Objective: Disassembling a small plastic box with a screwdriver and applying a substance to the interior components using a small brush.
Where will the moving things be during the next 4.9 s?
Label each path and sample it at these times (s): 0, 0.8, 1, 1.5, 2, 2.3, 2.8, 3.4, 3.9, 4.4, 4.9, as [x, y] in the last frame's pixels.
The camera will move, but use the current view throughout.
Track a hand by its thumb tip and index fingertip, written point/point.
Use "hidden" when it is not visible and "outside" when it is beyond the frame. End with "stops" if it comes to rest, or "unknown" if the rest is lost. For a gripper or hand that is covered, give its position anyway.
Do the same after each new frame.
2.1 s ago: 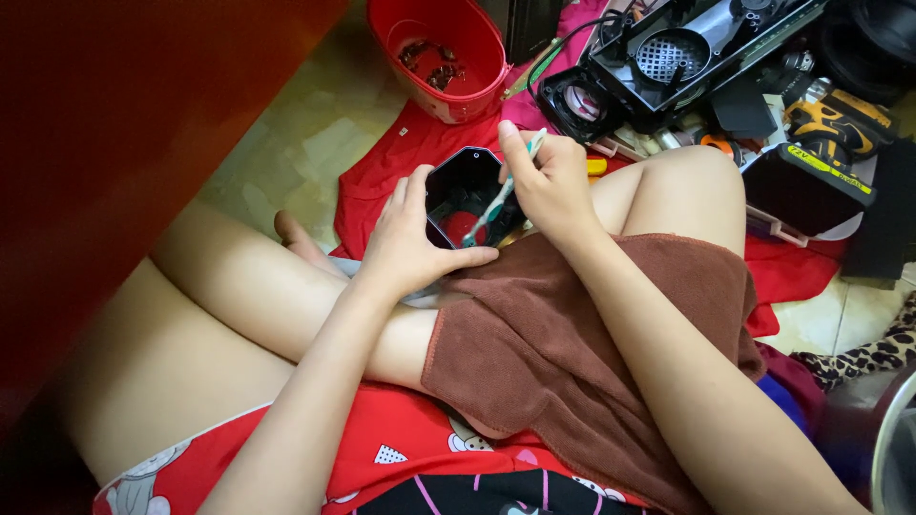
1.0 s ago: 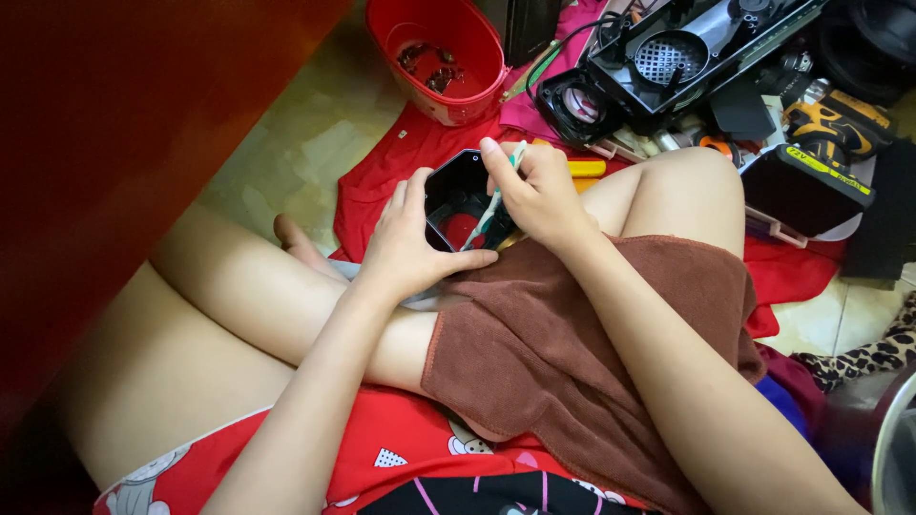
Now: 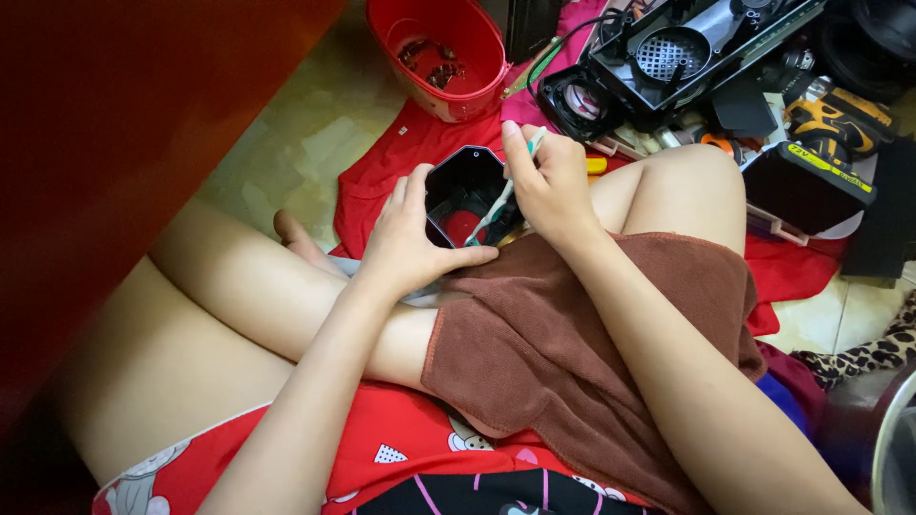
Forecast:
white and teal toothbrush: [507, 187] [506, 191] [499, 194] [529, 189] [518, 186] [525, 183] [513, 185] [512, 185] [522, 183] [522, 182] [530, 179]
right hand: [511, 126]/[508, 179] [503, 132]/[514, 175] [493, 141]/[504, 185] [542, 117]/[538, 174] [517, 125]/[516, 170] [534, 117]/[523, 160] [525, 115]/[511, 158] [524, 115]/[511, 156] [533, 117]/[518, 154] [533, 119]/[518, 157] [541, 114]/[523, 152]

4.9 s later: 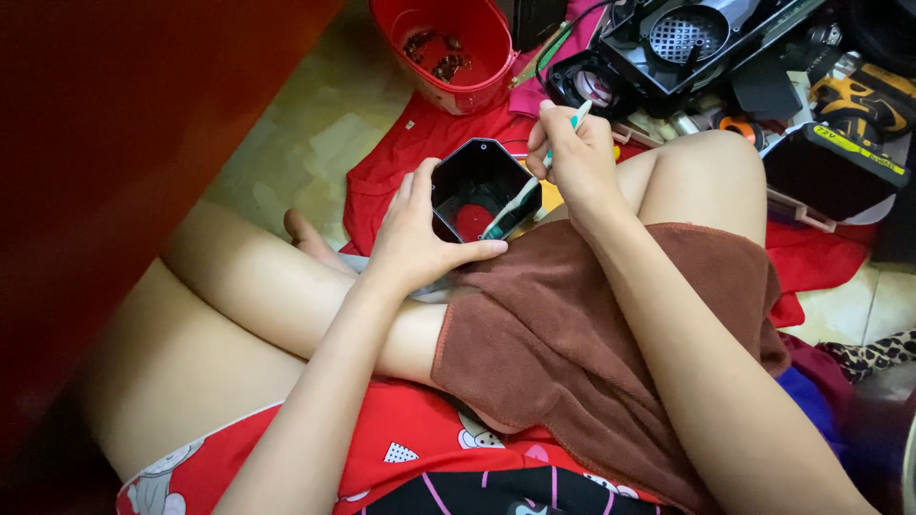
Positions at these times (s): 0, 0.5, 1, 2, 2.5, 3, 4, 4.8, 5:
white and teal toothbrush: [538, 173] [533, 174] [529, 175] [533, 173] [531, 174] [532, 175] [530, 173] [523, 178] [519, 179]
right hand: [548, 106]/[530, 146] [542, 106]/[526, 151] [528, 112]/[520, 156] [534, 111]/[524, 151] [533, 111]/[523, 154] [534, 111]/[521, 154] [532, 109]/[522, 152] [521, 116]/[508, 159] [515, 120]/[504, 160]

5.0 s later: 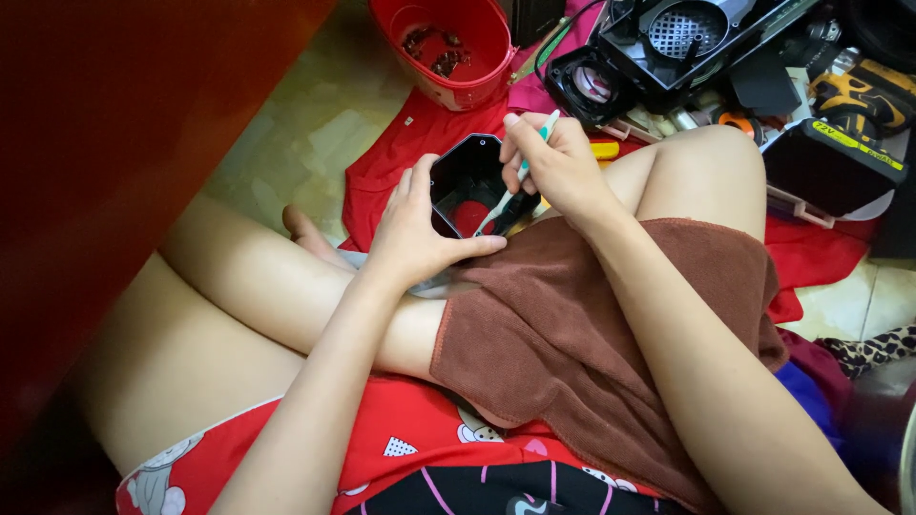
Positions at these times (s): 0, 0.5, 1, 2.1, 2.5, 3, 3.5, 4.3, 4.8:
white and teal toothbrush: [517, 177] [514, 180] [542, 173] [546, 166] [522, 174] [527, 163] [505, 172] [503, 167] [510, 152]
right hand: [512, 118]/[501, 159] [510, 123]/[501, 161] [546, 100]/[521, 147] [557, 93]/[535, 141] [515, 116]/[512, 156] [527, 104]/[513, 154] [481, 141]/[493, 172] [483, 139]/[496, 150] [514, 118]/[506, 144]

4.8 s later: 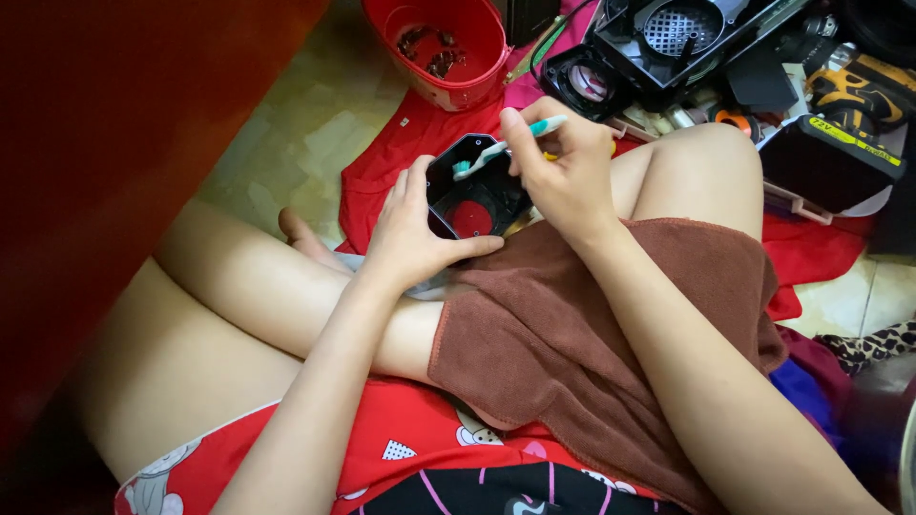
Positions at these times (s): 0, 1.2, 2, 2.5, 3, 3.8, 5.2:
white and teal toothbrush: [508, 146] [483, 154] [487, 160] [504, 149] [488, 169] [504, 167] [501, 174]
right hand: [511, 110]/[504, 137] [497, 127]/[486, 133] [518, 103]/[490, 141] [549, 93]/[524, 128] [504, 114]/[486, 153] [529, 99]/[508, 146] [512, 103]/[491, 151]

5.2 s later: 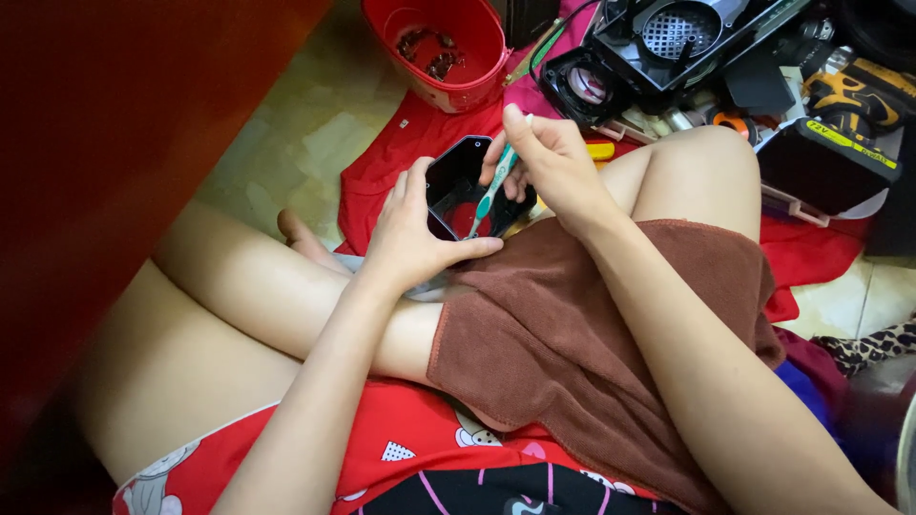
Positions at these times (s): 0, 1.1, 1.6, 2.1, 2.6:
white and teal toothbrush: [499, 176] [506, 178] [519, 171] [509, 172] [514, 177]
right hand: [511, 105]/[490, 153] [551, 84]/[511, 147] [586, 73]/[538, 135] [561, 79]/[517, 142] [557, 82]/[517, 148]

